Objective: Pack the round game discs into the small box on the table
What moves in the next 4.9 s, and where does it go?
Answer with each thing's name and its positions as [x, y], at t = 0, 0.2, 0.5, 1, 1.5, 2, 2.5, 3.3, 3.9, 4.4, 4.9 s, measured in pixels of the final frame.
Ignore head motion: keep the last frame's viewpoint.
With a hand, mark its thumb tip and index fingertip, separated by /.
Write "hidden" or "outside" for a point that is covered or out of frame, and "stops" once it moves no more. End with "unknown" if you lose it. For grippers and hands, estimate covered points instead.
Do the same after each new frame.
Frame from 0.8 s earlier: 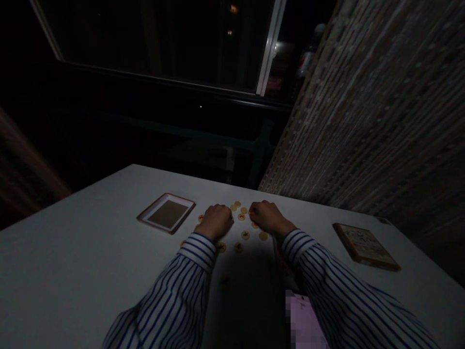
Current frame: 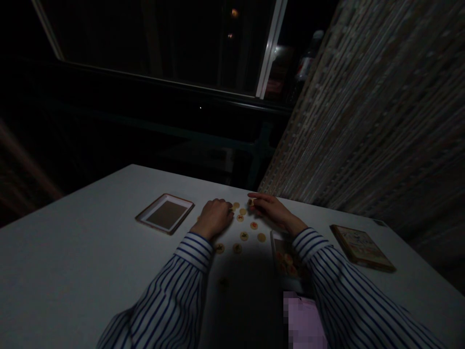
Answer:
round yellow game disc: [251, 203] [252, 203] [253, 208] [251, 216] hidden hidden hidden hidden hidden hidden hidden
round yellow game disc: [236, 205] [236, 205] [236, 205] [236, 205] [236, 205] [236, 203] [235, 201] [235, 195] stops
left hand: [233, 211]/[231, 212] [232, 210]/[230, 210] [230, 210]/[229, 207] [229, 210]/[227, 206] [223, 206]/[224, 204] [220, 205]/[223, 203] [221, 205]/[223, 203] [232, 202]/[232, 193] [236, 201]/[235, 196] [239, 200]/[238, 195] [238, 197]/[235, 193]
right hand: [253, 202]/[247, 196] [254, 203]/[249, 199] [253, 211]/[252, 208] [252, 218]/[252, 217] [243, 208]/[240, 206] [240, 207]/[236, 205] [237, 203]/[237, 203] [238, 194]/[235, 194] [240, 195]/[236, 196] [241, 197]/[238, 193] [240, 197]/[235, 192]

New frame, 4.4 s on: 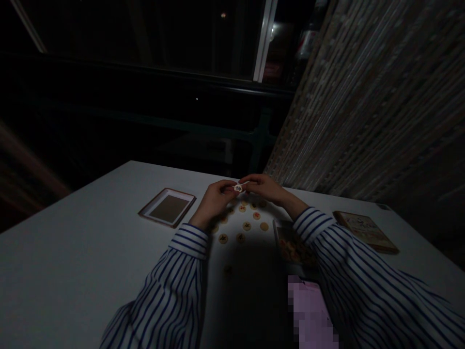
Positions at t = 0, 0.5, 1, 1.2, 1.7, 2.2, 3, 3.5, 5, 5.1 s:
round yellow game disc: [234, 199] [234, 199] [234, 199] [234, 199] [234, 199] [234, 199] [233, 198] [232, 186] [229, 185] [228, 186]
left hand: [240, 191]/[239, 185] [238, 187]/[235, 184] [234, 187]/[233, 184] [232, 187]/[232, 185] [218, 185]/[219, 183] [211, 183]/[214, 181] [213, 183]/[216, 182] [221, 189]/[224, 184] [225, 185]/[225, 184] [224, 186]/[225, 186]
right hand: [242, 187]/[239, 184] [241, 187]/[236, 183] [237, 191]/[232, 185] [236, 192]/[234, 188] [242, 191]/[245, 193] [239, 193]/[243, 196] [236, 201]/[231, 199] [233, 186]/[229, 188] [227, 191]/[225, 184] [226, 192]/[225, 187]

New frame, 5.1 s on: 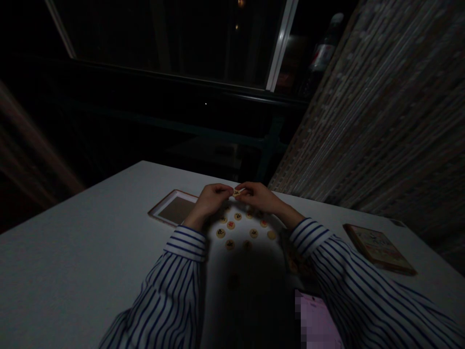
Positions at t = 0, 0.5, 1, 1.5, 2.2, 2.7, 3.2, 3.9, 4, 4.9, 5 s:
round yellow game disc: [238, 192] [243, 199] [240, 205] hidden hidden [267, 203] [272, 202] [282, 208] [287, 210] [322, 221] [325, 224]
left hand: [233, 191]/[235, 192] [219, 185]/[221, 185] [196, 179]/[198, 179] [205, 179]/[206, 180] [232, 191]/[231, 191] [238, 194]/[236, 192] [240, 195]/[239, 194] [245, 197]/[244, 194] [247, 198]/[245, 194] [276, 209]/[269, 203] [298, 226]/[293, 221]
right hand: [236, 198]/[234, 192] [243, 204]/[242, 200] [241, 205]/[240, 203] [241, 206]/[238, 205] [272, 211]/[266, 205] [271, 208]/[266, 203] [274, 208]/[268, 200] [287, 213]/[279, 204] [292, 215]/[283, 206] [331, 227]/[318, 216] [333, 229]/[320, 219]

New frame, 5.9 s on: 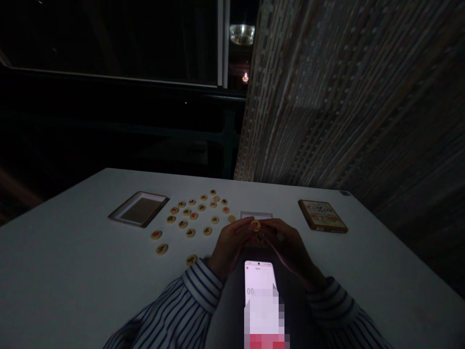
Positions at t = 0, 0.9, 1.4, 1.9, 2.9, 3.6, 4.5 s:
round yellow game disc: [255, 225] [252, 221] [246, 217] [258, 211] [253, 221] [253, 223] [252, 225]
left hand: [256, 226]/[257, 219] [249, 220]/[252, 217] [242, 216]/[245, 213] [244, 223]/[246, 220] [239, 229]/[243, 222] stops
right hand: [262, 231]/[256, 223] [252, 230]/[250, 221] [247, 222]/[240, 212] [260, 215]/[255, 208] [254, 224]/[251, 220] [254, 223]/[252, 222] [256, 225]/[253, 225]

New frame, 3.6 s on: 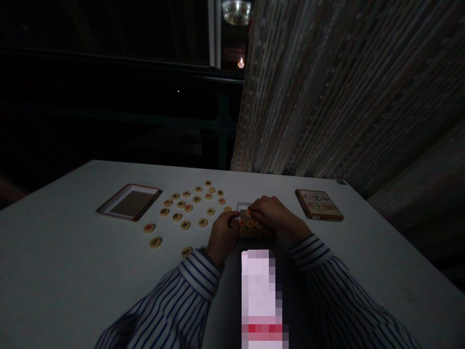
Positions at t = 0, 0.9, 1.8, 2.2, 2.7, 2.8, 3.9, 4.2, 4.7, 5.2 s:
left hand: [235, 220]/[240, 214] [236, 220]/[240, 214] [236, 220]/[240, 214] [236, 220]/[240, 213] [236, 219]/[240, 213] [236, 219]/[240, 212] [234, 218]/[239, 211] [236, 221]/[239, 213] [188, 181]/[187, 176] [158, 195]/[160, 193]
right hand: [251, 213]/[249, 212] [253, 215]/[249, 215] [253, 214]/[251, 215] [261, 202]/[260, 205] [263, 196]/[258, 196] [264, 194]/[258, 193] [255, 179]/[250, 175] [255, 179]/[250, 176] [255, 179]/[250, 175] [250, 181]/[245, 176]

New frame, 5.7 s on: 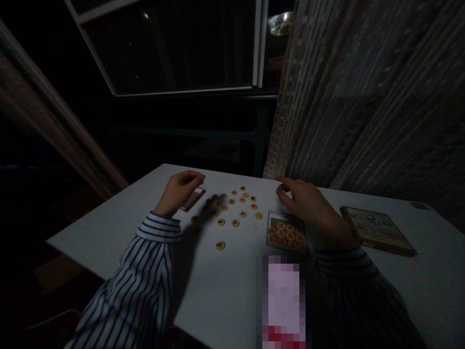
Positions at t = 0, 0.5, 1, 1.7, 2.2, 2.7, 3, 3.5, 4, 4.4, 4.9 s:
left hand: [204, 178]/[204, 180] [231, 166]/[231, 166] [244, 185]/[243, 181] [249, 198]/[249, 201] [247, 197]/[247, 201] [247, 196]/[247, 199] [247, 195]/[247, 198] [247, 196]/[248, 198] [243, 188]/[243, 186] [243, 183]/[242, 178] [254, 205]/[255, 204]
right hand: [279, 190]/[274, 179] [284, 189]/[279, 183] [281, 179]/[277, 175] [283, 181]/[280, 176] [281, 182]/[277, 178] stops

